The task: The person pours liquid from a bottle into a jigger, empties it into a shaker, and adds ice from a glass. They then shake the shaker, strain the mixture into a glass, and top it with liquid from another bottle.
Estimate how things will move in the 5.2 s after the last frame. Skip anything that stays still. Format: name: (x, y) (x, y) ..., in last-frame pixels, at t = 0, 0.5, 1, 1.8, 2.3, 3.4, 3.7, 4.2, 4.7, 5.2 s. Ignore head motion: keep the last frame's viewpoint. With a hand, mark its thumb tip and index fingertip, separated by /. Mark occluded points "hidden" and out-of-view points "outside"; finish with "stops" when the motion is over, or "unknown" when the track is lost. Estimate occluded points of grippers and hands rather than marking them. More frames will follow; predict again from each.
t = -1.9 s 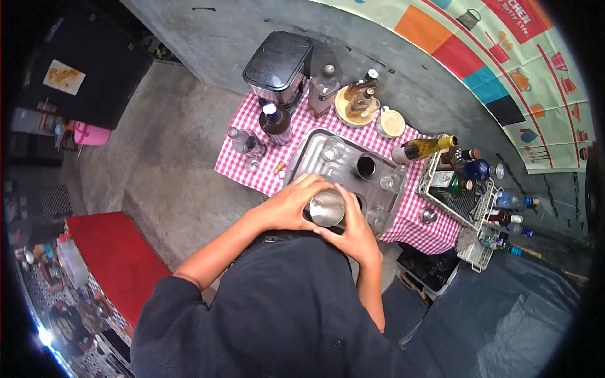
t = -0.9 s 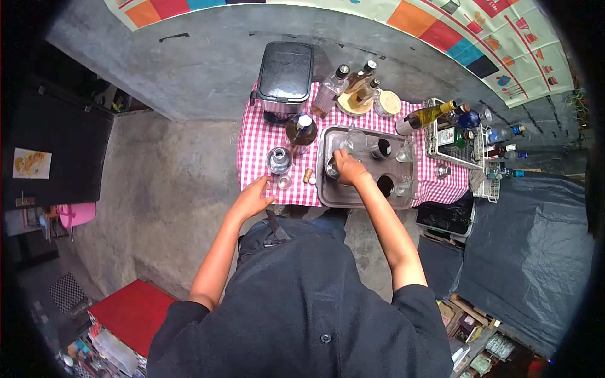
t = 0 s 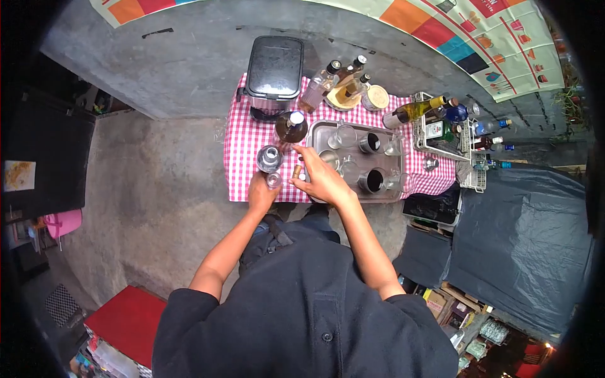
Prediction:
small clear glass jigger: (273, 180) (249, 187) (222, 183) (224, 176) (278, 166) (403, 175) (413, 181) (430, 181) stops
open glass bottle with pink label: (269, 159) (269, 159) (269, 160) (283, 161) (379, 186) (424, 179) (434, 179) (447, 181) stops
left hand: (279, 186)/(267, 173) (259, 191)/(246, 180) (232, 186)/(217, 173) (232, 182)/(218, 165) (285, 177)/(276, 151) (403, 185)/(402, 160) (413, 190)/(413, 168) (427, 191)/(428, 169) stops
right hand: (293, 181)/(296, 147) (288, 190)/(290, 152) (264, 176)/(265, 141) (273, 177)/(283, 150) (389, 199)/(380, 160) (435, 195)/(429, 165) (446, 195)/(439, 167) (457, 197)/(453, 170) (460, 198)/(457, 173) (460, 197)/(457, 173)

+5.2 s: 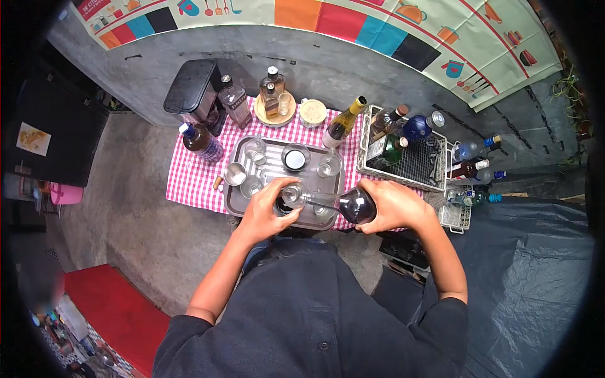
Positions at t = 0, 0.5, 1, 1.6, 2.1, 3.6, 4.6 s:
small clear glass jigger: (291, 197) (291, 197) (291, 198) (290, 199) (289, 199) (150, 174) (141, 177)
open glass bottle with pink label: (354, 205) (353, 206) (352, 208) (351, 209) (351, 211) (186, 183) (189, 167)
left hand: (299, 209)/(296, 180) (299, 209)/(297, 181) (299, 211)/(295, 184) (299, 212)/(295, 185) (297, 212)/(292, 185) (154, 185)/(152, 162) (144, 187)/(141, 167)
right hand: (363, 227)/(365, 193) (361, 228)/(366, 194) (361, 229)/(364, 195) (360, 230)/(364, 198) (358, 233)/(361, 199) (176, 199)/(189, 169) (179, 177)/(194, 155)

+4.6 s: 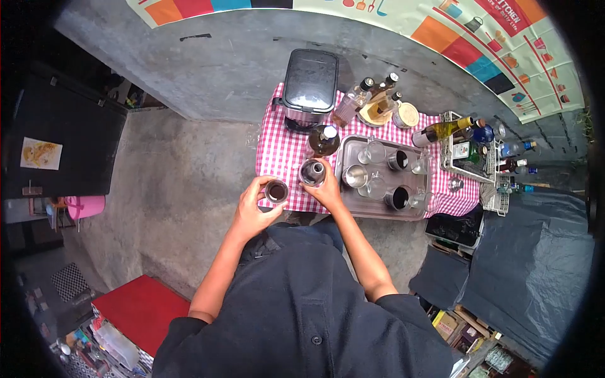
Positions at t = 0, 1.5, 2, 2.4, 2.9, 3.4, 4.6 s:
small clear glass jigger: (276, 192) (384, 189) (377, 180) (372, 181) (375, 179) (367, 176) (303, 206)
left hand: (283, 203)/(275, 179) (382, 201)/(374, 174) (357, 191)/(351, 166) (353, 191)/(349, 167) (352, 191)/(348, 168) (351, 190)/(348, 168) (308, 218)/(303, 199)
right hand: (300, 184)/(317, 158) (384, 200)/(386, 179) (376, 191)/(377, 171) (372, 191)/(373, 171) (376, 189)/(377, 169) (370, 187)/(371, 169) (317, 214)/(330, 184)

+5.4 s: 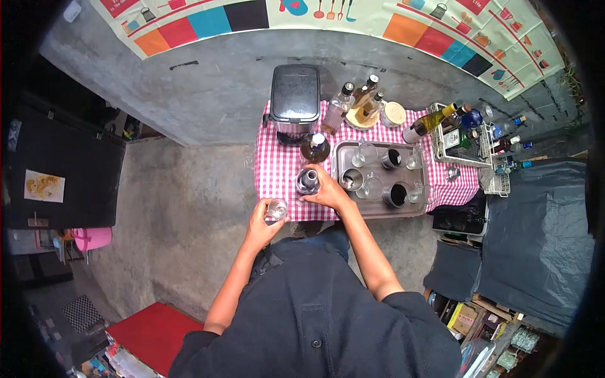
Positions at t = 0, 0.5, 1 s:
small clear glass jigger: (276, 210) (276, 203) (285, 194)
left hand: (287, 219)/(277, 204) (287, 212)/(278, 196) (298, 204)/(288, 187)

